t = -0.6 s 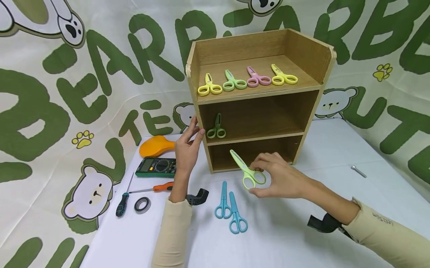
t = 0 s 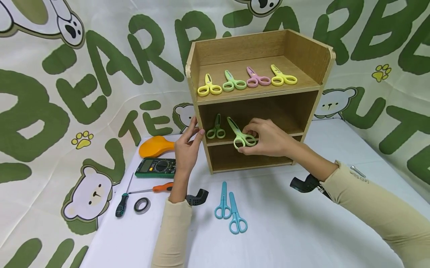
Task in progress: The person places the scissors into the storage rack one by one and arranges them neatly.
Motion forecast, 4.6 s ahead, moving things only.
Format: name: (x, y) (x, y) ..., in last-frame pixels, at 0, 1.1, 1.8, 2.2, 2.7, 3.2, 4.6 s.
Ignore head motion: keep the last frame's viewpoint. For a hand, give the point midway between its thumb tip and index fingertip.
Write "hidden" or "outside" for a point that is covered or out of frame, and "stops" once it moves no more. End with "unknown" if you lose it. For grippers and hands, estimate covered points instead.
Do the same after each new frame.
light green scissors: (240, 135) (233, 127) stops
blue scissors: (236, 214) (236, 214) (236, 214) (235, 214) (236, 211) (238, 205) (254, 124)
right hand: (239, 144) (233, 134) (238, 199) (236, 224) (239, 224) (239, 219) (255, 134)

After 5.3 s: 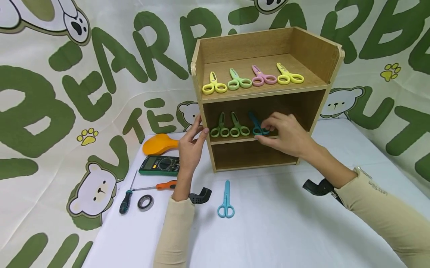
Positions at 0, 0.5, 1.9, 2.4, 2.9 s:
blue scissors: (226, 201) (226, 201) (235, 200) (258, 179) (276, 129)
right hand: (256, 137) (234, 200) (236, 213) (259, 194) (276, 144)

